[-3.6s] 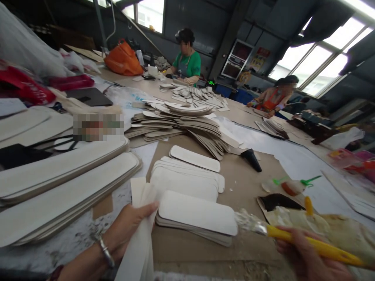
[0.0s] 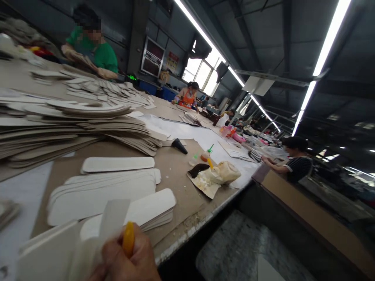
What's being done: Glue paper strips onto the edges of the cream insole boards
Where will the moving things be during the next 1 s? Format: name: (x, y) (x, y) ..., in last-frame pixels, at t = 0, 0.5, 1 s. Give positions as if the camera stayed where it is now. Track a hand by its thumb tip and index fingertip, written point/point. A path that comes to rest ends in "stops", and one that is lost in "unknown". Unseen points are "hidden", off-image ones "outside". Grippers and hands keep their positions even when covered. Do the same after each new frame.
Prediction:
yellow-handled glue brush: (128, 240) (164, 217) (130, 206)
single paper strip: (110, 226) (154, 232) (140, 222)
right hand: (102, 245)/(107, 253) (148, 222)/(159, 228) (121, 216)/(132, 217)

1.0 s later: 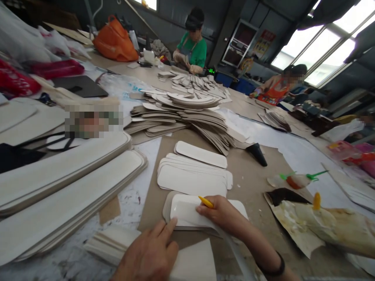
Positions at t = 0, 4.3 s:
yellow-handled glue brush: (207, 203) (246, 217)
single paper strip: (216, 228) (202, 210)
right hand: (198, 208)/(207, 215) (247, 216)/(244, 215)

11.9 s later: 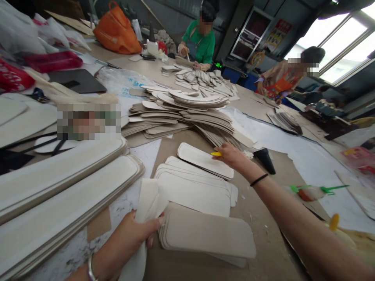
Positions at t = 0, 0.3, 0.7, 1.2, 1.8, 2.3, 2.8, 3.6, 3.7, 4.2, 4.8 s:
yellow-handled glue brush: (217, 155) (258, 190) (258, 239) (253, 234) (257, 244) outside outside outside outside (202, 258) (197, 259)
bundle of paper strips: (144, 226) (141, 246) (137, 259) (137, 264) (137, 270) (115, 277) (131, 260) outside outside (107, 280) (117, 268)
cream insole board: hidden hidden hidden hidden hidden (206, 244) (205, 248) (189, 253) stops
stack of insole boards: (208, 233) (208, 233) (204, 235) (201, 239) (205, 251) (200, 267) (199, 269) (188, 276) stops
left hand: (166, 216)/(152, 237) (167, 231)/(151, 259) (164, 229)/(150, 257) (171, 232)/(154, 249) (171, 239)/(155, 257) (141, 239)/(142, 251) (166, 231)/(147, 255) (141, 246)/outside (137, 250)/outside (145, 241)/(129, 265) (147, 243)/(135, 264)
right hand: (213, 158)/(215, 154) (240, 183)/(242, 192) (249, 237)/(249, 238) (236, 246)/(244, 234) (240, 262)/(240, 237) outside/(244, 277) outside/(247, 246) unknown

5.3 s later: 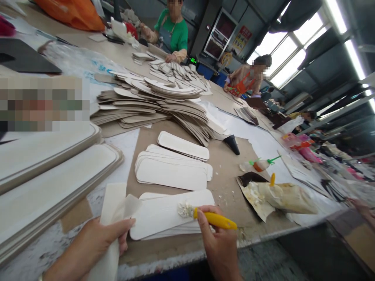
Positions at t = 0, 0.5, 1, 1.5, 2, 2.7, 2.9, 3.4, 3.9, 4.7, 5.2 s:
yellow-handled glue brush: (207, 217) (206, 227) (181, 236) (156, 220) (169, 218) (184, 208) (159, 203) (153, 204) (213, 200) (215, 193) (230, 200)
bundle of paper strips: (111, 230) (116, 223) (111, 233) (101, 255) (104, 260) (91, 258) (100, 249) (110, 243) (113, 242) (119, 227) (106, 244)
cream insole board: (172, 214) (172, 214) (172, 214) (172, 214) (172, 214) (172, 214) (172, 214) (172, 214) (172, 214) (179, 215) (181, 218)
single paper strip: hidden hidden hidden (124, 241) (135, 241) (190, 237) (185, 234) (181, 230) (173, 214) (174, 212) (179, 212)
left hand: (135, 216)/(123, 244) (136, 215)/(124, 245) (138, 217)/(126, 240) (135, 248)/(136, 245) (141, 244)/(142, 224) (126, 227)/(125, 223) (135, 215)/(133, 220) (138, 215)/(131, 231) (142, 214)/(127, 240) (142, 217)/(126, 243) (138, 216)/(126, 237)
right hand: (206, 211)/(204, 211) (204, 221)/(199, 215) (181, 230)/(173, 234) (126, 232)/(137, 232) (148, 219)/(149, 226) (169, 220)/(184, 225) (152, 218)/(165, 218) (151, 217)/(157, 218) (210, 202)/(210, 205) (212, 196)/(214, 200) (215, 197)/(219, 202)

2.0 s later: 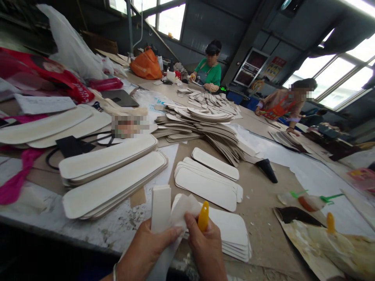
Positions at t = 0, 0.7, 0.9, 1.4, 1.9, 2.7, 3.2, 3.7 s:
yellow-handled glue brush: (203, 219) (216, 214) (194, 206) (187, 207) (244, 223) (246, 217) (265, 226) (268, 228)
bundle of paper strips: (159, 230) (150, 227) (153, 226) (159, 224) (161, 224) (164, 216) (158, 222) (148, 223)
single paper strip: (178, 226) (221, 242) (216, 240) (211, 239) (203, 222) (203, 221) (210, 220) (209, 220)
left hand: (186, 226)/(182, 217) (174, 213)/(169, 213) (177, 208)/(173, 214) (178, 210)/(172, 221) (180, 211)/(168, 228) (179, 215)/(167, 231) (179, 210)/(169, 224) (171, 206)/(161, 221)
right hand: (188, 213)/(186, 221) (203, 221)/(216, 231) (188, 217)/(198, 220) (185, 218)/(190, 221) (241, 224)/(240, 229) (243, 219)/(245, 225) (247, 217)/(251, 225) (249, 221)/(252, 233)

